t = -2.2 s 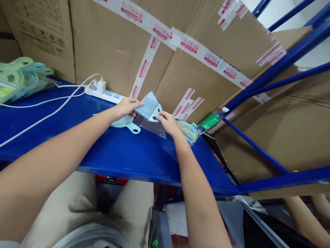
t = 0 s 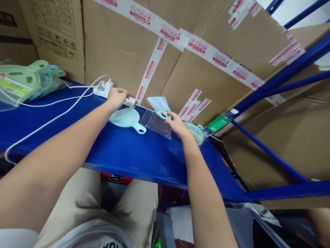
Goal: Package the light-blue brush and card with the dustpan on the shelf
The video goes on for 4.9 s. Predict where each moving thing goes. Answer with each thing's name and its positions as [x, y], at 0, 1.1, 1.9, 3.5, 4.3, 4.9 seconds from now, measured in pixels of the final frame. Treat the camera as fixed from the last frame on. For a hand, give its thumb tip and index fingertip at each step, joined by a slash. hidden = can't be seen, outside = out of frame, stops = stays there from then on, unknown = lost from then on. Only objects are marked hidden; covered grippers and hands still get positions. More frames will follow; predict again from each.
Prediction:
light-blue hand brush: hidden [130, 123] [135, 112] [136, 106] [145, 104] [146, 102]
light-blue dustpan: [126, 118] [126, 118] [134, 111] [136, 105] [145, 103] [146, 101]
clear plastic bag: [156, 124] [156, 124] hidden [160, 124] [161, 116] [162, 116]
left hand: [128, 97]/[131, 98] [117, 99]/[114, 97] unknown

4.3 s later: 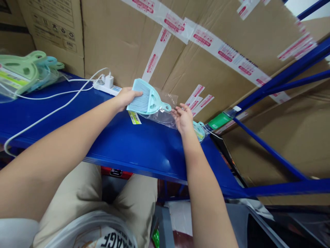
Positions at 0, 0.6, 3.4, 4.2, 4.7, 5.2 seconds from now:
light-blue hand brush: [146, 99] [146, 97] [156, 121] stops
light-blue dustpan: [146, 98] [146, 96] [157, 121] stops
clear plastic bag: [162, 112] [164, 112] [154, 120] stops
yellow-green printed card: [135, 118] [135, 118] [135, 118] [125, 112] [122, 113] [126, 113]
left hand: [143, 96]/[144, 93] [143, 95]/[144, 91] [138, 113]/[134, 108] [131, 105]/[126, 99] [132, 112]/[132, 103] [132, 115]/[135, 108]

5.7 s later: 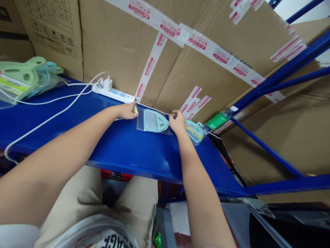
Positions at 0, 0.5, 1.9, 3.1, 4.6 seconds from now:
yellow-green printed card: [134, 112] [145, 113] [151, 107] [151, 110] [129, 106]
left hand: [132, 119]/[136, 111] [141, 122]/[146, 110] [140, 113]/[144, 107] [131, 102]/[131, 92] [133, 99]/[137, 104]
right hand: [169, 115]/[168, 113] [145, 116]/[142, 114] [155, 112]/[155, 111] [155, 112]/[158, 109] [146, 123]/[146, 117]

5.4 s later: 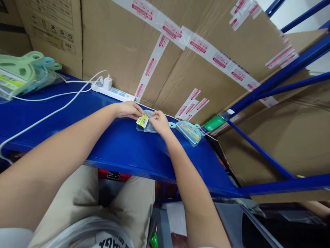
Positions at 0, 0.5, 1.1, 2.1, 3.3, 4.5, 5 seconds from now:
clear plastic bag: [148, 125] [149, 124] [148, 124] [153, 122] stops
yellow-green printed card: [143, 121] [144, 120] [150, 122] [151, 122] stops
left hand: [143, 119]/[145, 116] [146, 118]/[147, 114] [146, 121]/[151, 117] [147, 118]/[146, 114] [146, 125]/[149, 112] [149, 127]/[150, 113] [150, 129]/[151, 115]
right hand: [147, 119]/[150, 116] [148, 119]/[151, 116] [147, 119]/[149, 116] [170, 119]/[171, 119] [165, 120]/[167, 119] stops

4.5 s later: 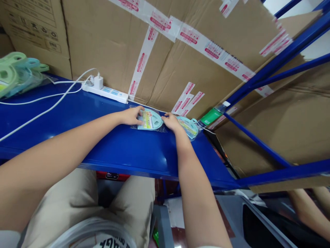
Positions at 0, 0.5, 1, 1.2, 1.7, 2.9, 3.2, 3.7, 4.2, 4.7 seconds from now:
left hand: [143, 125]/[144, 111] [144, 127]/[146, 113] [143, 124]/[144, 110] [144, 125]/[145, 112] [146, 127]/[146, 111] [147, 117]/[146, 112] [146, 122]/[145, 114] [145, 121]/[144, 111] [142, 123]/[144, 112] [138, 118]/[143, 111]

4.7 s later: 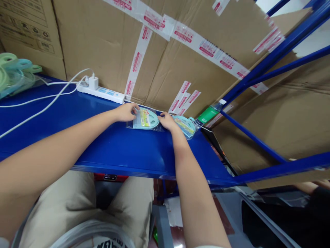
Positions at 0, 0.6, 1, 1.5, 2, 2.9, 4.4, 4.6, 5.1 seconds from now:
light-blue hand brush: [146, 119] [146, 119] [146, 119] [146, 119] [146, 119] [147, 119] [140, 123] [141, 123] [146, 122]
light-blue dustpan: [146, 119] [146, 119] [146, 119] [146, 119] [146, 119] [146, 120] [140, 124] [141, 124] [146, 122]
clear plastic bag: [144, 119] [144, 120] [145, 120] [145, 119] [142, 119] [143, 120] [137, 124] [138, 124] [142, 122]
yellow-green printed card: [144, 118] [144, 118] [144, 118] [144, 118] [144, 118] [142, 121] [136, 124] [137, 124] [142, 121]
left hand: [134, 118]/[140, 111] [146, 119]/[147, 123] [146, 119]/[147, 123] [150, 119]/[148, 123] [133, 113]/[137, 112] [143, 117]/[146, 117] [141, 113]/[142, 117] [139, 109]/[140, 112] [130, 110]/[132, 112]
right hand: [156, 117]/[157, 116] [155, 118]/[155, 118] [155, 118]/[154, 119] [155, 118]/[153, 119] [155, 118]/[153, 119] [155, 118]/[153, 119] [150, 119]/[148, 121] [150, 119]/[148, 121] [161, 123]/[156, 120]

